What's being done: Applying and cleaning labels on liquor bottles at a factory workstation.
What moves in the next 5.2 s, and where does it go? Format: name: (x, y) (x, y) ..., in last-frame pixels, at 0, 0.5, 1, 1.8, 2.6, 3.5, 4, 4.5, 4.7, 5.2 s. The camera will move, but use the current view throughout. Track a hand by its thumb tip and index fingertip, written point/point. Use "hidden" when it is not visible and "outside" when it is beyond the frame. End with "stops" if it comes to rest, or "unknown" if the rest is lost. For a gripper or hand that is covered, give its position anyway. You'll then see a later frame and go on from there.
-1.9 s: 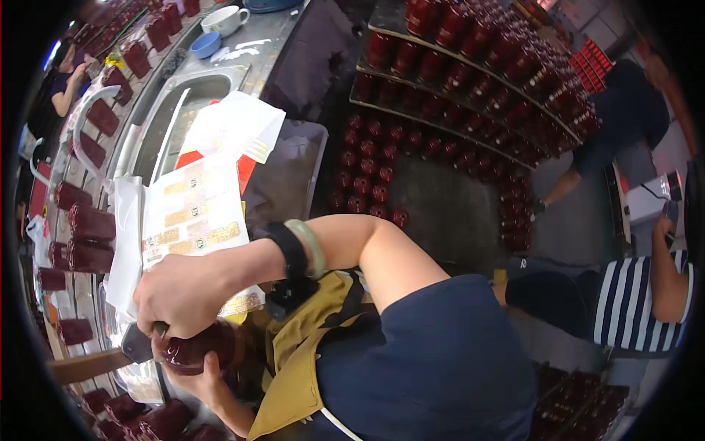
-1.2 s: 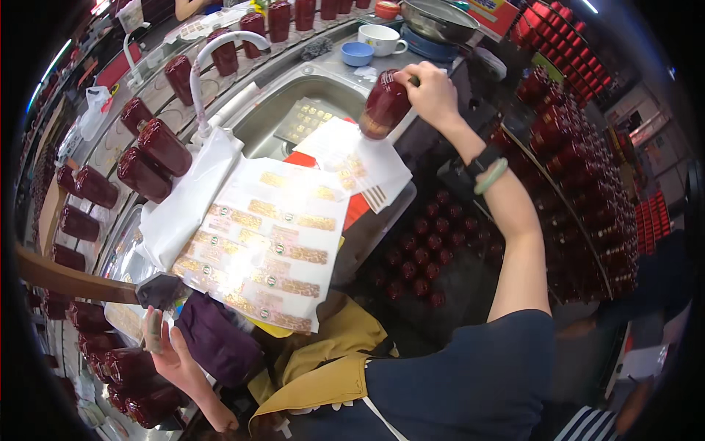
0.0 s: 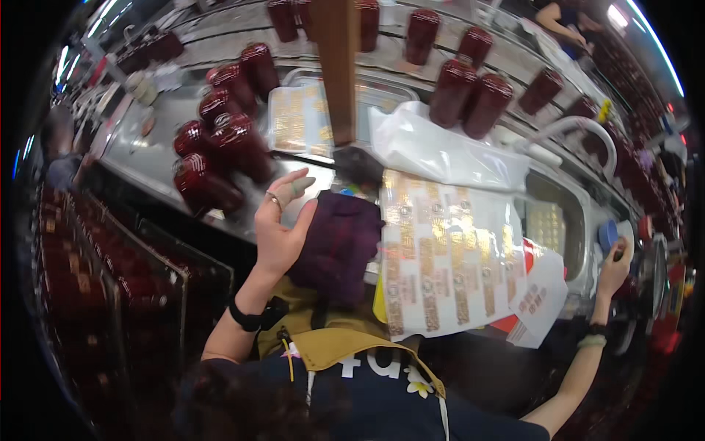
dark red liquor bottle: (486, 106) (486, 106) (485, 108) (457, 158) (349, 218) (334, 207) (328, 202) (323, 201) (310, 211) (312, 208)
small dark green squeegee: (618, 254) (513, 235) (517, 208) (519, 149) (384, 214) hidden hidden hidden hidden hidden
left hand: (308, 203)/(304, 180) (236, 175)/(195, 178) (238, 182)/(209, 178) (311, 207)/(308, 155) (352, 202)/(350, 195) (339, 235)/(319, 179) (337, 227)/(315, 178) (344, 219)/(327, 169) (307, 221)/(282, 177) (328, 216)/(301, 176)
right hand: (616, 245)/(622, 239) (503, 214)/(504, 209) (498, 80)/(506, 74) (486, 131)/(496, 133) (365, 210)/(382, 182) (541, 282)/(548, 280) (531, 249)/(545, 234) (546, 230)/(550, 231) (563, 242)/(567, 246) (551, 240)/(552, 241)

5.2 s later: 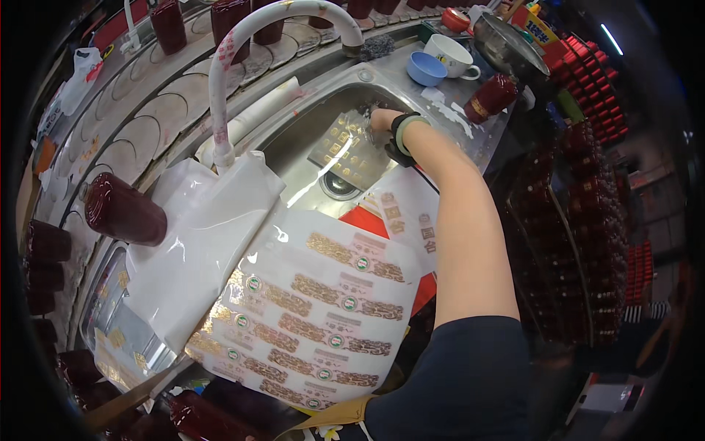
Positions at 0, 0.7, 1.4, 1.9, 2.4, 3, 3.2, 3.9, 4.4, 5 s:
decal sheet with rows of gold characters: (350, 151) (326, 165) (334, 132) (401, 95) (499, 154) (485, 174) (493, 174) (495, 175) (428, 233) hidden
white decal sheet with a few gold characters: (410, 215) (410, 215) (410, 215) (410, 215) (410, 215) (413, 218) (412, 213) (400, 212) (354, 168) (401, 213)
small dark green squeegee: hidden hidden hidden hidden hidden hidden hidden (506, 169) (428, 179) hidden
left hand: (219, 408)/(177, 412) (214, 392)/(169, 391) (220, 420)/(170, 422) (313, 355)/(272, 294) (379, 209)/(351, 206) (386, 203)/(368, 199) (382, 208)/(372, 204) (346, 201)/(337, 176) (334, 165)/(320, 137) (392, 234)/(343, 206)
right hand: (364, 134)/(366, 133) (334, 146)/(340, 146) (331, 116)/(331, 109) (409, 66)/(403, 56) (501, 116)/(494, 105) (486, 143)/(481, 140) (493, 146)/(486, 142) (492, 148)/(484, 141) (418, 151)/(406, 167) (430, 177)/(434, 165)

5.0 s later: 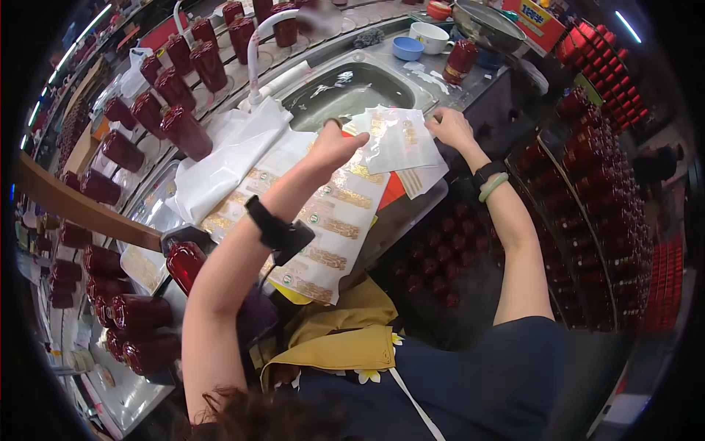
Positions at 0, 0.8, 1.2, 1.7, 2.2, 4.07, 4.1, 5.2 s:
dark red liquor bottle: (187, 267) (187, 267) (205, 278) (206, 277) (200, 279) (205, 279) stops
small dark green squeegee: hidden hidden hidden hidden (224, 247) (209, 227) (209, 227) (214, 235)
left hand: (369, 131)/(344, 124) (174, 301)/(150, 283) (230, 307)/(176, 281) (244, 305)/(191, 282) (232, 301)/(188, 276) (209, 275)/(193, 260) (209, 275)/(193, 260) (195, 269)/(187, 257)
right hand: (427, 124)/(433, 117) (372, 92)/(373, 90) (277, 168)/(280, 162) (247, 235)/(239, 236) (212, 254)/(199, 250) (190, 252)/(197, 236) (190, 252)/(197, 236) (196, 245)/(200, 227)

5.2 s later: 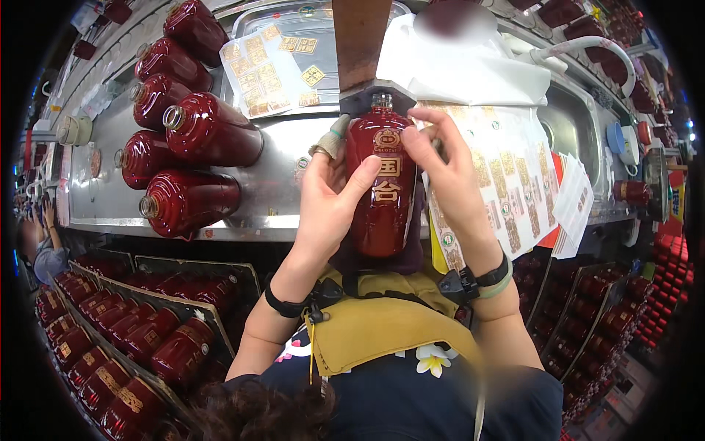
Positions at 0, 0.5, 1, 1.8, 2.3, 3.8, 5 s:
dark red liquor bottle: (381, 182) (383, 185) (382, 182) (382, 186) (372, 175) (377, 200) (368, 192)
left hand: (380, 160)/(352, 122) (392, 170)/(356, 124) (361, 164)/(347, 126) (378, 184)/(350, 132) (337, 162)/(354, 140) (309, 195)/(331, 143) (252, 159)/(304, 134)
right hand: (405, 135)/(413, 113) (397, 114)/(378, 96) (412, 148)/(418, 114) unknown

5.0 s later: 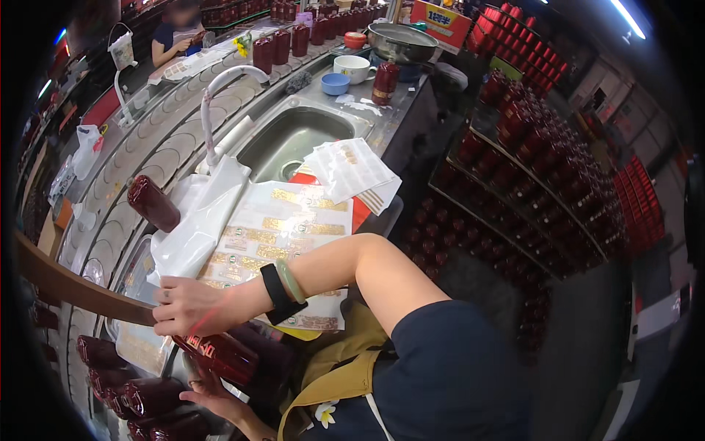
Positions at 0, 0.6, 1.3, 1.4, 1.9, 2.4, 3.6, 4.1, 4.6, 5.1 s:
dark red liquor bottle: (220, 355) (200, 337) (211, 345) (210, 342) (211, 343) (213, 343) (210, 345) (210, 347) (206, 349) (218, 344)
small dark green squeegee: hidden hidden (197, 299) (198, 318) (218, 302) (185, 294) (206, 290) (201, 295) (159, 321) (187, 290)
left hand: (178, 394)/(185, 358) (184, 387)/(191, 350) (240, 355)/(201, 342) (244, 360)/(205, 350) (263, 358)/(208, 347) (216, 350)/(198, 349) (274, 359)/(209, 345) (230, 336)/(180, 319) (202, 420)/(198, 362) (266, 363)/(206, 358)
right hand: (184, 347)/(182, 341) (235, 354)/(225, 357) (192, 297)/(187, 279) (192, 315)/(188, 296) (212, 299)/(211, 285) (194, 291)/(179, 282) (201, 283)/(190, 272) (197, 287)/(184, 280) (174, 317)/(162, 319) (190, 284)/(179, 278)

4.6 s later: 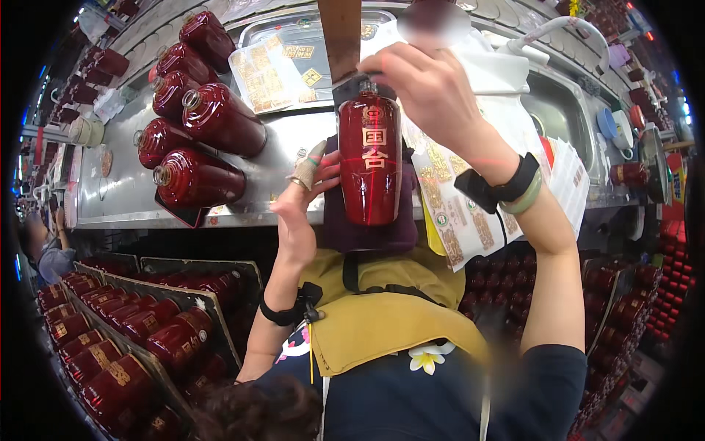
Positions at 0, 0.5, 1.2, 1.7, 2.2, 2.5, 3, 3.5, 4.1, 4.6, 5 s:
small dark green squeegee: (358, 79) (424, 98) (534, 124) (542, 121) (559, 114) (541, 104) (450, 148) (439, 181) (433, 179) stops
gold Chinese character decal: (373, 137) (366, 140) (354, 143) (356, 136) (376, 137) stops
gold band decal with a green emblem: hidden hidden hidden (534, 144) (526, 98) (457, 106) (398, 160) (377, 185) stops
left hand: (267, 206)/(322, 148) (378, 223)/(338, 155) (360, 213)/(335, 153) (367, 217)/(333, 151) (413, 172)/(396, 92) (436, 118)/(443, 73) (384, 156)/(397, 105) (345, 189)/(339, 155) (344, 180)/(332, 153) stops
right hand: (378, 97)/(367, 83) (432, 99)/(431, 82) (533, 109)/(531, 112) (525, 132)/(529, 129) (527, 100)/(529, 99) (498, 84)/(500, 72) (422, 171)/(419, 161) (404, 189)/(415, 183) (403, 178)/(409, 177) stops

